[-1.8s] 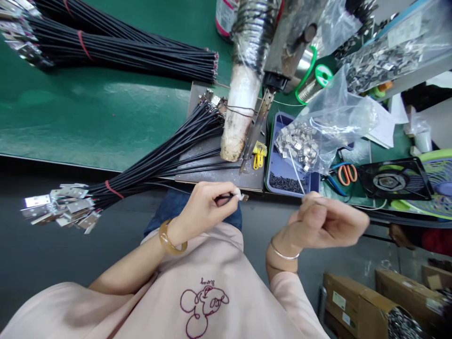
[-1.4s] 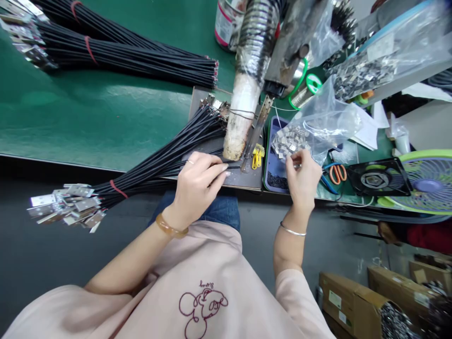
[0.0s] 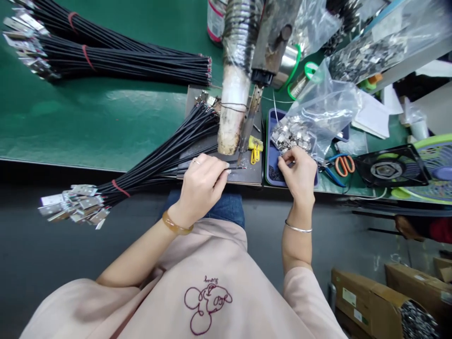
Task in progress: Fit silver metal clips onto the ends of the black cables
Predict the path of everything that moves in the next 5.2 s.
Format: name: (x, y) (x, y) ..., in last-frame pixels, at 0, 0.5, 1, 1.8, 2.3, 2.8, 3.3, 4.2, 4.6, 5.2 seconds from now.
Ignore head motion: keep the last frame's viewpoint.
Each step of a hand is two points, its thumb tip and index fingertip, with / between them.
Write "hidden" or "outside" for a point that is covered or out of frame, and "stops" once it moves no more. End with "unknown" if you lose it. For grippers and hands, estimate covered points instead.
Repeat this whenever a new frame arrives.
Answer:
black cable: (173, 172) (172, 183) (172, 178) (170, 179) (172, 176) (171, 176) stops
silver metal clip: (289, 162) (259, 176) (239, 173) (240, 169) (240, 166) (241, 166) (241, 168) (241, 167) (241, 168) (240, 172)
left hand: (226, 169)/(230, 172) (235, 181)/(237, 185) (237, 180)/(237, 183) (234, 174)/(235, 178) (233, 170)/(235, 175) (232, 172)/(234, 178) (232, 173)/(238, 176) (232, 171)/(237, 172) (233, 171)/(234, 179) (235, 176)/(234, 178)
right hand: (282, 158)/(285, 163) (266, 175)/(268, 180) (243, 179)/(239, 181) (245, 180)/(244, 180) (241, 178)/(239, 181) (241, 180)/(239, 186) (244, 176)/(242, 179) stops

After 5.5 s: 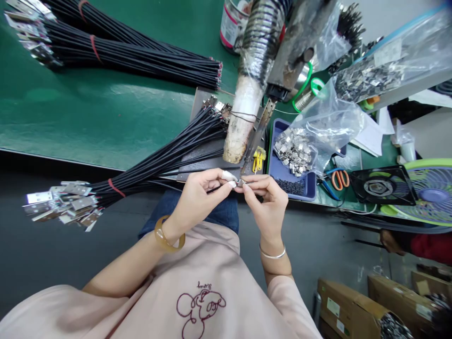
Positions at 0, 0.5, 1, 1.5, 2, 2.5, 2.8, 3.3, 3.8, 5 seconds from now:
silver metal clip: (240, 182) (241, 175) (242, 182) (248, 187) (241, 192) (246, 185) (245, 187) (243, 196) (245, 187) (245, 181)
left hand: (237, 185)/(238, 185) (236, 179)/(237, 179) (236, 183)/(237, 183) (236, 189)/(238, 194) (232, 201)/(227, 204) (234, 191)/(233, 197) (234, 196)/(233, 202) (240, 194)/(237, 198) (239, 190)/(233, 191) (236, 188)/(232, 190)
right hand: (244, 186)/(244, 189) (243, 182)/(242, 185) (243, 188)/(241, 193) (254, 182)/(257, 186) (246, 195)/(250, 195) (261, 193)/(261, 197) (246, 192)/(245, 200) (283, 179)/(283, 181) (283, 177)/(282, 179) (276, 184)/(275, 182)

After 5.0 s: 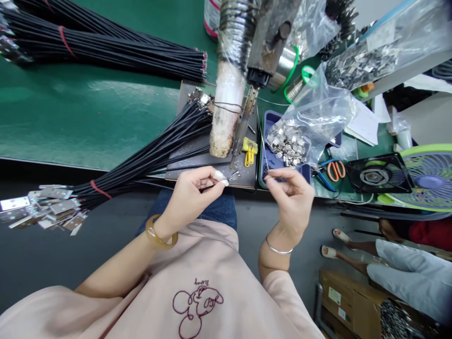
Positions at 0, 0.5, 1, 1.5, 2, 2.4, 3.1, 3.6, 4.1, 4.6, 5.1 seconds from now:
silver metal clip: (235, 175) (235, 178) (234, 178) (235, 181) (234, 181) (234, 181) (232, 186) (231, 178) (230, 174) (232, 176) (234, 175)
small black plastic piece: (266, 177) (236, 185) (235, 186) (234, 187) (235, 189) (235, 188) hidden hidden hidden hidden hidden
left hand: (226, 184)/(222, 186) (224, 188)/(222, 193) (224, 189)/(222, 195) (224, 190)/(222, 196) (223, 190)/(222, 196) (223, 190)/(222, 196) (224, 187)/(226, 189) (224, 178)/(226, 182) (225, 174)/(227, 177) (226, 176)/(227, 179) (226, 179)/(225, 181)
right hand: (267, 177)/(267, 175) (239, 180)/(235, 190) (238, 180)/(234, 191) (235, 182)/(234, 194) (237, 183)/(235, 195) (238, 182)/(235, 193) (242, 183)/(239, 187) (239, 183)/(239, 183) (235, 176)/(236, 179) (236, 180)/(237, 183) (239, 180)/(237, 181)

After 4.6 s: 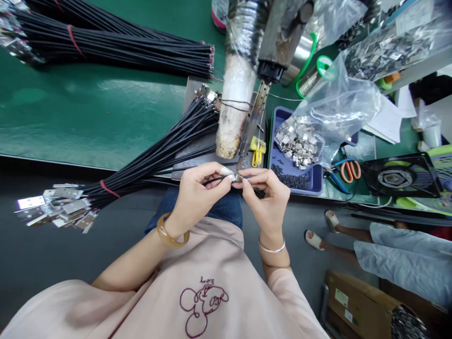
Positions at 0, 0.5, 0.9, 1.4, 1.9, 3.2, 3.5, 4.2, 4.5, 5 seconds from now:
black cable: hidden hidden hidden hidden hidden hidden hidden (161, 170) (161, 177) (163, 182)
silver metal clip: hidden hidden hidden hidden hidden hidden hidden hidden (294, 162) (250, 180)
left hand: (232, 178)/(233, 180) (232, 180)/(232, 182) (233, 181)/(232, 185) (231, 181)/(235, 183) (230, 182)/(237, 186) (233, 177)/(234, 176) (234, 179)/(234, 180) (220, 170)/(224, 170) (229, 180)/(231, 183) (236, 184)/(236, 186)
right hand: (243, 182)/(244, 185) (246, 182)/(244, 183) (244, 186)/(241, 188) (241, 186)/(239, 188) (241, 184)/(239, 190) (242, 181)/(241, 186) (243, 183)/(240, 187) (303, 168)/(306, 172) (293, 165)/(294, 169) (253, 187)/(253, 188)

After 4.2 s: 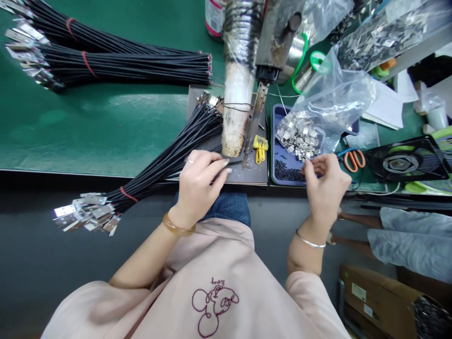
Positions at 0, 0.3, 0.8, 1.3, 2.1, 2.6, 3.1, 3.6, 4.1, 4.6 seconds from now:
black cable: (174, 173) (174, 179) stops
silver metal clip: hidden (296, 156) (256, 175) (249, 172) (247, 166) (246, 168) (245, 172) stops
left hand: (227, 169)/(230, 169) (236, 178)/(238, 181) (243, 180)/(243, 183) (241, 178)/(245, 180) (239, 173)/(241, 177) (238, 175)/(241, 180) (237, 176)/(243, 181) (237, 171)/(241, 176) (238, 173)/(241, 177) (239, 175)/(241, 183)
right hand: (306, 161)/(309, 165) (296, 159)/(298, 163) (259, 182)/(260, 183) (255, 179)/(253, 178) (247, 180)/(244, 183) (245, 181)/(244, 187) (250, 177)/(249, 181) (249, 176)/(247, 180) (249, 176)/(248, 180) (252, 180)/(250, 186)

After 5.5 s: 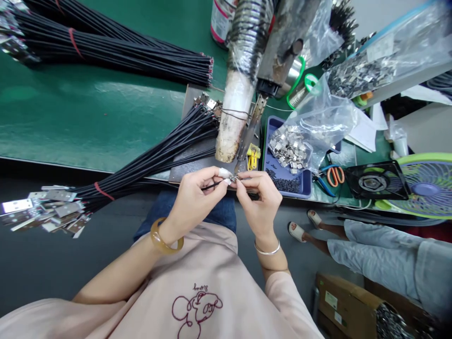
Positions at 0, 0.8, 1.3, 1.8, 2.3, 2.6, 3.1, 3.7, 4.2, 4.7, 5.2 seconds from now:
silver metal clip: (234, 178) (237, 182) (235, 195) (239, 182) (237, 189) (238, 181) (243, 201) (239, 180) stops
small black plastic piece: hidden hidden hidden hidden hidden hidden hidden (259, 187) (237, 186) stops
left hand: (230, 183)/(233, 183) (230, 184)/(232, 186) (228, 196)/(219, 211) (228, 191)/(229, 193) (223, 194)/(230, 184) (223, 194)/(229, 184) (230, 201)/(231, 206) (234, 186)/(230, 192) (231, 187)/(227, 189) (230, 189)/(227, 192) (229, 189)/(225, 193)
right hand: (240, 182)/(237, 187) (239, 189)/(238, 192) (238, 189)/(244, 192) (252, 191)/(253, 192) (231, 190)/(230, 194) (239, 191)/(234, 192) (279, 171)/(275, 173) (264, 183)/(263, 186) (242, 183)/(235, 188) (240, 184)/(235, 193) (239, 185)/(236, 193)

